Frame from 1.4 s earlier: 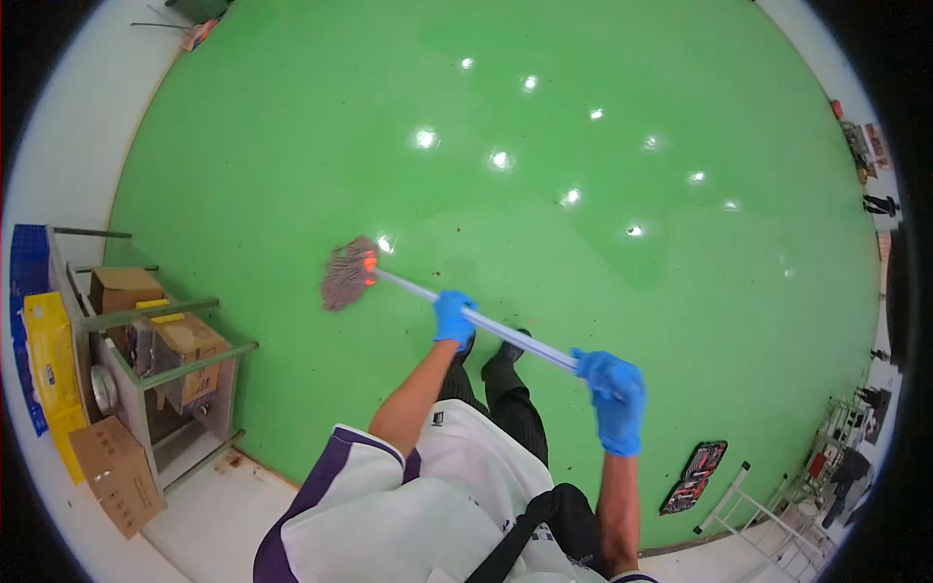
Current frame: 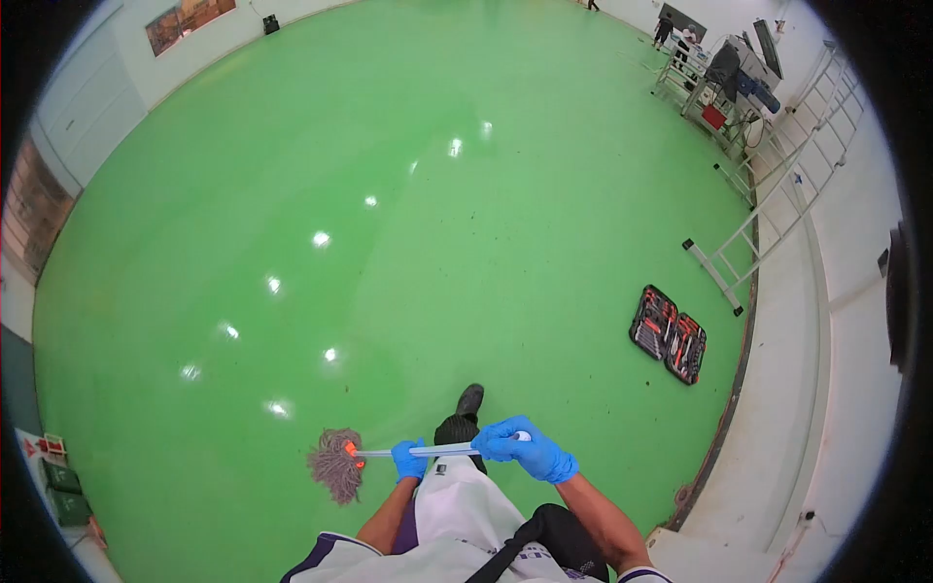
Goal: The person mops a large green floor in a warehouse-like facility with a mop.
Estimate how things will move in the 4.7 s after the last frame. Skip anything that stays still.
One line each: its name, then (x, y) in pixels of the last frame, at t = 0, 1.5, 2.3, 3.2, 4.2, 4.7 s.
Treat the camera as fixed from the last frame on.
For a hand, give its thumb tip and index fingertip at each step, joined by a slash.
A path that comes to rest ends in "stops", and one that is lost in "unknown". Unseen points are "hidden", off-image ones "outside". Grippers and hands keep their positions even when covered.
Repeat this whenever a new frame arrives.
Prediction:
string mop with light blue handle: (385, 453) (563, 95) (550, 117) (540, 95) (540, 92) (480, 119)
left hand: (424, 439)/(417, 452) (572, 129)/(573, 133) (557, 150)/(556, 152) (563, 110)/(562, 112) (566, 102)/(563, 107) (504, 137)/(503, 139)
right hand: (490, 444)/(491, 453) (615, 58)/(615, 58) (607, 80)/(609, 85) (598, 53)/(602, 57) (602, 49)/(603, 53) (571, 95)/(570, 101)

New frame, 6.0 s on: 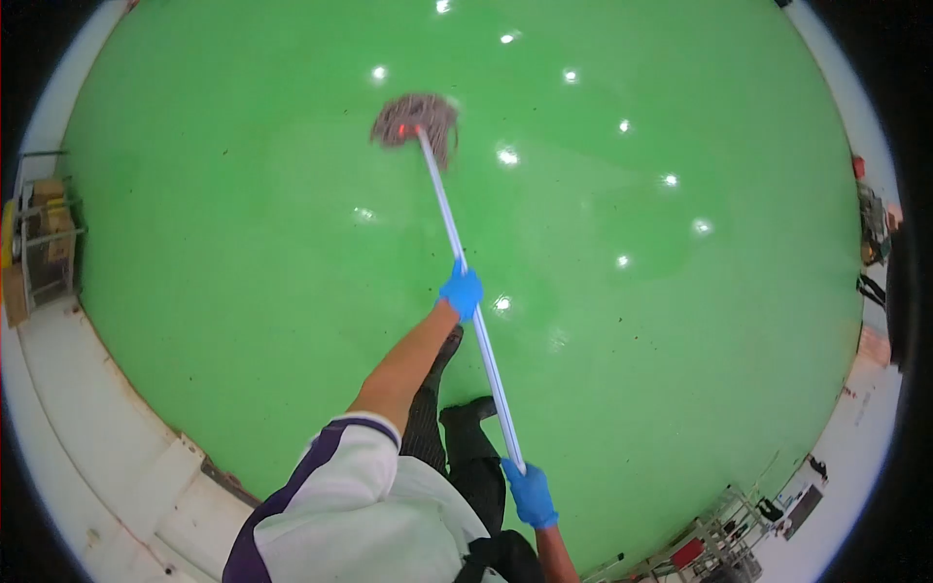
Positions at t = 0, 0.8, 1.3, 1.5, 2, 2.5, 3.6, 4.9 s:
string mop with light blue handle: (450, 226) (372, 252) (275, 213) (314, 230) (325, 197) (446, 265) (601, 364) (658, 361)
left hand: (472, 294)/(467, 296) (416, 309)/(414, 306) (324, 249)/(323, 238) (370, 267)/(365, 260) (373, 243)/(373, 229) (476, 331)/(471, 331) (586, 429)/(585, 423) (625, 402)/(627, 395)
right hand: (507, 465)/(514, 484) (480, 481)/(494, 482) (397, 395)/(415, 392) (444, 433)/(463, 428) (419, 439)/(431, 444) (521, 517)/(529, 517) (589, 551)/(586, 554) (614, 531)/(611, 535)

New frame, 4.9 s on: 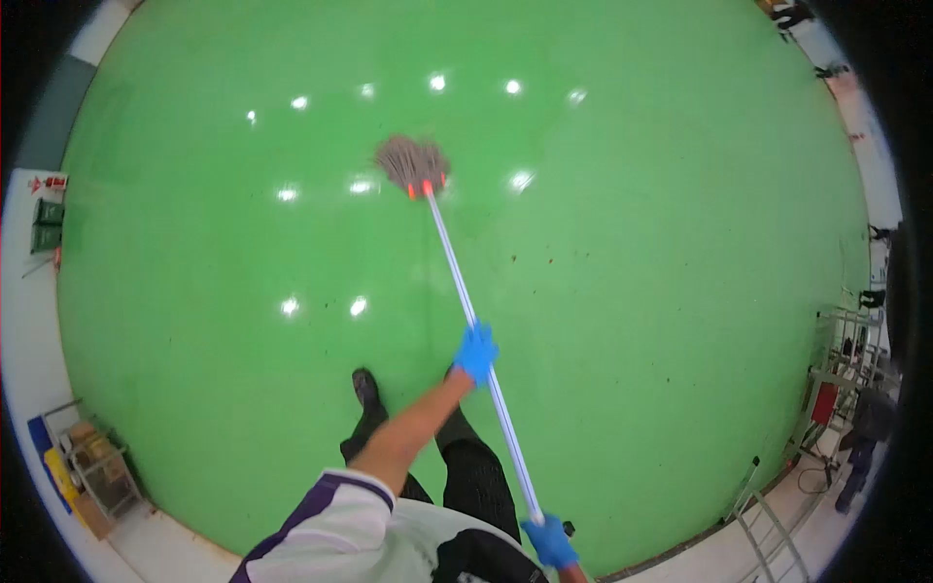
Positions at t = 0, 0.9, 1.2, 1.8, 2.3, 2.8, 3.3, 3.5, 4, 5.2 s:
string mop with light blue handle: (459, 284) (550, 477) (593, 416) (713, 286) (732, 199) (756, 78) (787, 93) (795, 91) (783, 67) (710, 5)
left hand: (485, 350)/(486, 340) (313, 504)/(303, 482) (328, 541)/(321, 522) (579, 362)/(550, 377) (635, 240)/(615, 267) (753, 132)/(743, 99) (787, 133)/(783, 133) (784, 122)/(781, 122) (764, 91)/(764, 96) (715, 29)/(710, 28)
right hand: (524, 523)/(531, 528) outside (583, 563)/(585, 572) (719, 437)/(714, 444) (773, 325)/(770, 340) (813, 161)/(814, 172) (850, 138)/(848, 138) (846, 119)/(846, 123) (833, 78)/(832, 83) (783, 17)/(786, 23)

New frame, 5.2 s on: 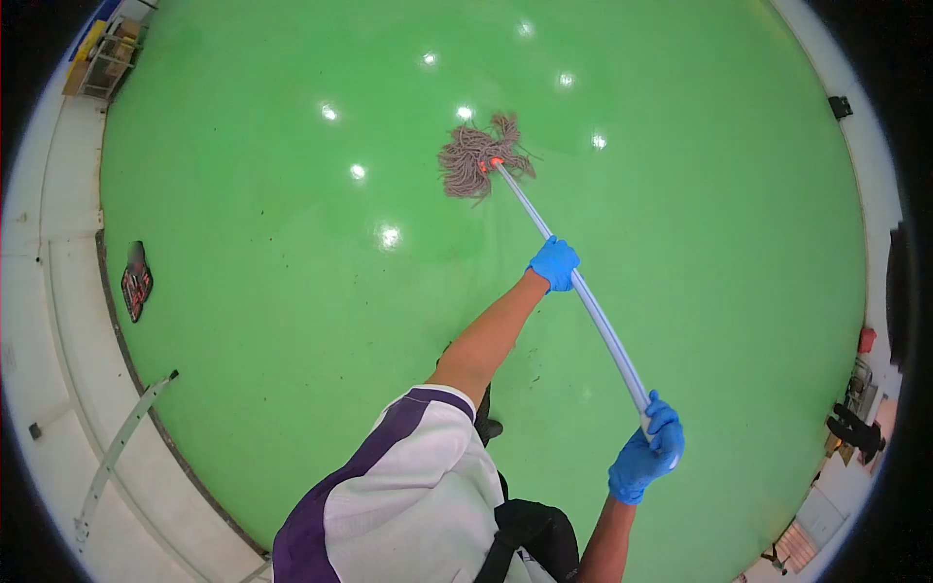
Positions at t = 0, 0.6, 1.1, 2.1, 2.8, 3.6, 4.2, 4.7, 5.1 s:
string mop with light blue handle: (534, 214) (464, 420) (479, 391) (383, 426) (424, 471) (586, 518) (483, 555) (497, 548) (559, 517)
left hand: (572, 282)/(566, 271) (508, 400)/(498, 403) (518, 409)/(514, 402) (455, 415)/(449, 419) (493, 454)/(487, 458) (598, 467)/(588, 474) (529, 506)/(524, 507) (524, 491)/(523, 495) (619, 486)/(618, 484)
right hand: (670, 434)/(659, 448) (575, 575)/(573, 575) (577, 567)/(569, 566) outside outside outside outside outside outside

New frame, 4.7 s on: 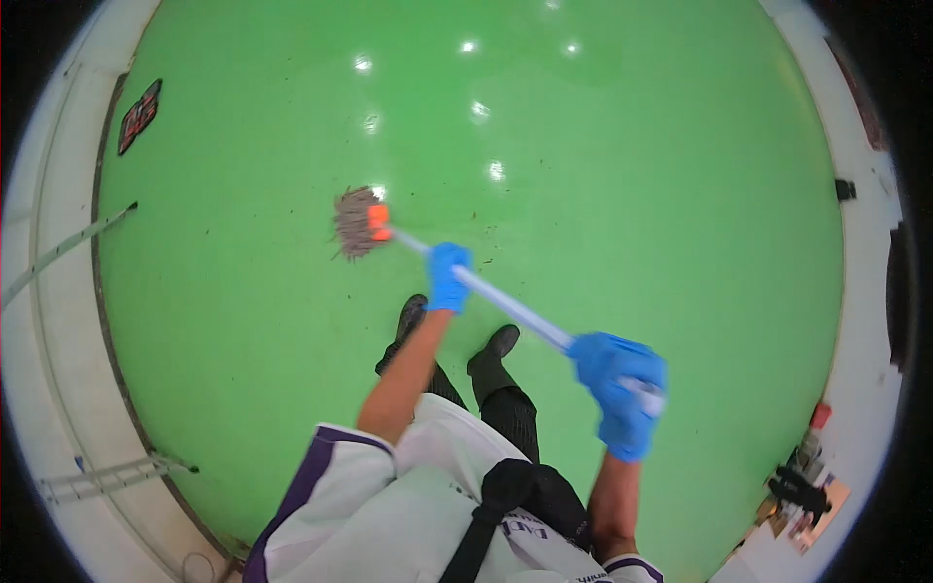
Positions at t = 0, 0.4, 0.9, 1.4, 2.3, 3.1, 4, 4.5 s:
string mop with light blue handle: (417, 245) (518, 252) (223, 285) (354, 309) (424, 380) (240, 277) (206, 170) (214, 218)
left hand: (467, 259)/(463, 266) (596, 284)/(593, 282) (298, 293)/(292, 295) (445, 374)/(436, 344) (318, 488)/(319, 489) (186, 400)/(191, 404) (126, 372)/(128, 376) (137, 376)/(139, 377)
right hand: (604, 388)/(602, 386) (742, 385)/(739, 395) (294, 342)/(301, 336) (497, 482)/(539, 496) (522, 519)/(537, 525) (291, 408)/(313, 419) (211, 273)/(227, 295) (199, 355)/(213, 377)

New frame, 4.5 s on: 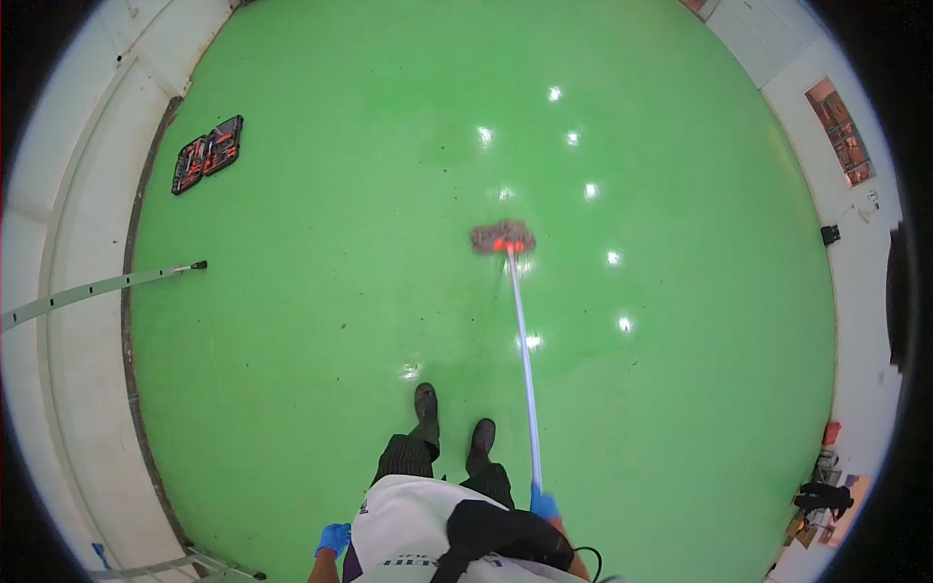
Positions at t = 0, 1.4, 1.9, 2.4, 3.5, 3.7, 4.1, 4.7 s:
string mop with light blue handle: (522, 335) (472, 399) (506, 496) (416, 370) (564, 473) (569, 510) (558, 557) (653, 458)
left hand: (349, 526)/(350, 527) (351, 542)/(353, 543) (373, 577)/(370, 574) (311, 552)/(314, 555) (362, 493)/(352, 487) (511, 515)/(501, 504) (531, 562)/(526, 556) (628, 488)/(623, 488)
right hand: (535, 483)/(539, 500) (504, 503)/(516, 510) outside (437, 451)/(444, 467) (530, 566)/(524, 575) outside outside (669, 580)/(668, 581)

